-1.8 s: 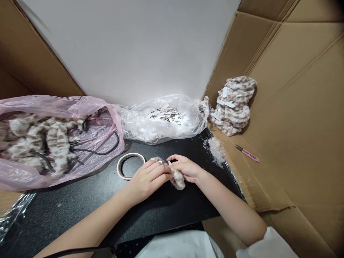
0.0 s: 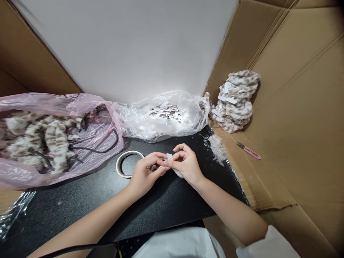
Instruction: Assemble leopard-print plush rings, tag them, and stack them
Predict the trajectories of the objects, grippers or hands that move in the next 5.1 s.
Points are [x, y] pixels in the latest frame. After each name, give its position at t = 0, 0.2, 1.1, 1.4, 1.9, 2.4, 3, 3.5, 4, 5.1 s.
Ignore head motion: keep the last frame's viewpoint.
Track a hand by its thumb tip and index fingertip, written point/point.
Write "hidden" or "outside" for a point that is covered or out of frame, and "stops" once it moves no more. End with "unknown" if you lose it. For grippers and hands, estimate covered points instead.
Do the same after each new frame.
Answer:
leopard-print plush ring with white tag: [169, 165] [167, 161] [164, 160] [165, 159] [161, 159] [164, 169] [165, 173] [166, 168] [167, 167] [161, 163]
left hand: [168, 165]/[167, 169] [168, 165]/[165, 169] [165, 165]/[167, 172] [163, 164]/[161, 174] [163, 168]/[164, 169] [166, 172]/[172, 168] [166, 180]/[173, 177] [165, 172]/[172, 172] [167, 169]/[170, 170] [163, 168]/[164, 171]
right hand: [162, 163]/[175, 153] [163, 165]/[172, 155] [162, 169]/[167, 169] [163, 168]/[168, 166] [171, 155]/[169, 155] [167, 161]/[166, 164] [168, 174]/[163, 167] [165, 166]/[172, 154] [167, 164]/[174, 154] [165, 172]/[169, 162]

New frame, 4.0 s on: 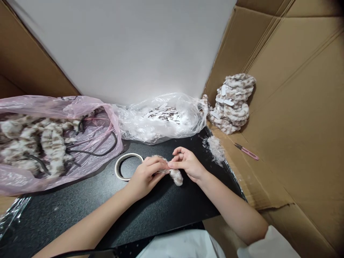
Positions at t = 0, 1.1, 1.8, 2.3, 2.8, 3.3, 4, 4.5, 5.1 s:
leopard-print plush ring with white tag: [168, 168] [163, 165] [166, 174] [163, 177] [160, 171] [162, 171] [163, 171] [262, 51] [245, 80]
left hand: [167, 171]/[170, 172] [164, 170]/[165, 173] [160, 165]/[155, 178] [159, 157]/[156, 174] [155, 152]/[149, 166] [157, 156]/[157, 168] [156, 155]/[152, 168] [150, 154]/[158, 153] [169, 169]/[176, 157]
right hand: [168, 166]/[174, 155] [166, 174]/[169, 164] [173, 152]/[174, 169] [168, 157]/[175, 169] [172, 151]/[168, 163] [168, 158]/[173, 164] [171, 153]/[176, 161] [259, 54]/[252, 57] [185, 105]/[184, 107]

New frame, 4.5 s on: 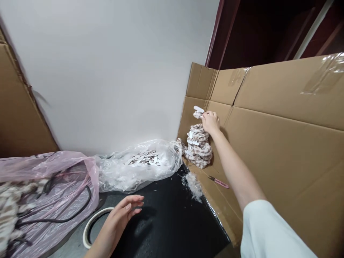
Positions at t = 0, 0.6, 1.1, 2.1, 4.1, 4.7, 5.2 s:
leopard-print plush ring with white tag: [203, 117] [201, 130] stops
leopard-print plush strip with black cord: hidden hidden hidden [85, 167] [79, 173] [86, 220] [101, 214]
left hand: [132, 202]/[140, 200] [151, 215]/[157, 200] [101, 216]/[108, 211] [55, 137]/[61, 138] outside [99, 163]/[94, 170] [128, 163]/[135, 167]
right hand: [202, 118]/[201, 118] [163, 152]/[163, 153] [143, 226]/[128, 222] [117, 179]/[120, 158] [146, 176]/[151, 180] [127, 191]/[125, 186] [120, 174]/[111, 173]

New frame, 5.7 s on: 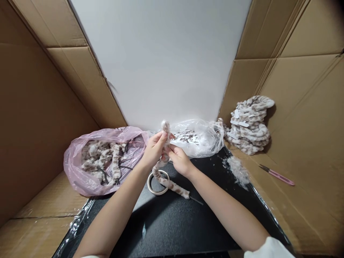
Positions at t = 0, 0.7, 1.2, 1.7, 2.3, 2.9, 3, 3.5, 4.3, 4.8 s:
leopard-print plush strip with black cord: [157, 169] [162, 170] [163, 169] [174, 166] [175, 166] [175, 167] stops
left hand: [168, 132]/[173, 138] [172, 134]/[177, 143] [170, 134]/[177, 140] [171, 136]/[176, 141] [175, 140]/[175, 133] [172, 135]/[176, 139] [172, 136]/[177, 140] [173, 136]/[178, 139] [170, 135]/[174, 142] [173, 139]/[177, 144]
right hand: [165, 147]/[163, 154] [166, 145]/[162, 150] [168, 145]/[162, 145] [170, 142]/[166, 139] [171, 141]/[169, 144] [169, 144]/[167, 143] [169, 143]/[168, 141] [171, 141]/[169, 140] [168, 145]/[168, 147] [170, 144]/[170, 146]

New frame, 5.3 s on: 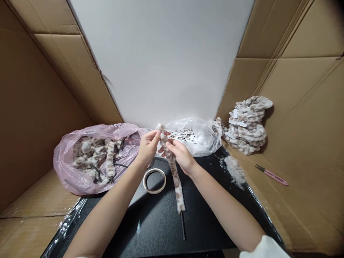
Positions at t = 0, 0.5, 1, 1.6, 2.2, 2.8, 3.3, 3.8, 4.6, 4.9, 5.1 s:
left hand: [164, 132]/[170, 135] [167, 132]/[171, 137] [169, 134]/[175, 138] [168, 136]/[178, 140] [174, 142]/[171, 150] [172, 138]/[177, 145] [168, 137]/[173, 148] [170, 135]/[169, 145] [172, 138]/[177, 146] [172, 139]/[170, 145] [170, 138]/[171, 145]
right hand: [162, 143]/[163, 145] [162, 144]/[163, 146] [166, 142]/[165, 142] [163, 144]/[163, 145] [171, 140]/[172, 139] [169, 146]/[166, 140] [169, 143]/[170, 141] [169, 143]/[166, 133] [172, 144]/[169, 144] [170, 146]/[164, 136] [171, 143]/[169, 135]

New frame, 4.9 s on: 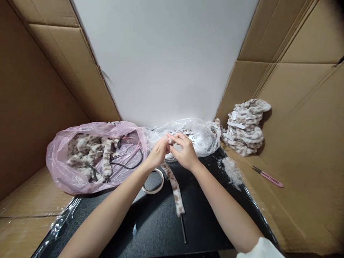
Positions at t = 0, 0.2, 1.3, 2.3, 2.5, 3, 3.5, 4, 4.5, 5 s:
left hand: [171, 138]/[170, 145] [170, 138]/[170, 144] [170, 138]/[169, 146] [174, 141]/[173, 145] [171, 141]/[166, 146] [173, 141]/[168, 146] [171, 138]/[168, 146] [172, 146]/[171, 150] [179, 142]/[174, 151] [179, 143]/[178, 150]
right hand: [169, 145]/[164, 136] [171, 143]/[169, 134] [175, 141]/[172, 138] [173, 143]/[169, 139] [175, 141]/[175, 142] [174, 140]/[174, 143] [174, 142]/[172, 146] [176, 146]/[172, 146] [183, 137]/[181, 138] [181, 140]/[181, 137]

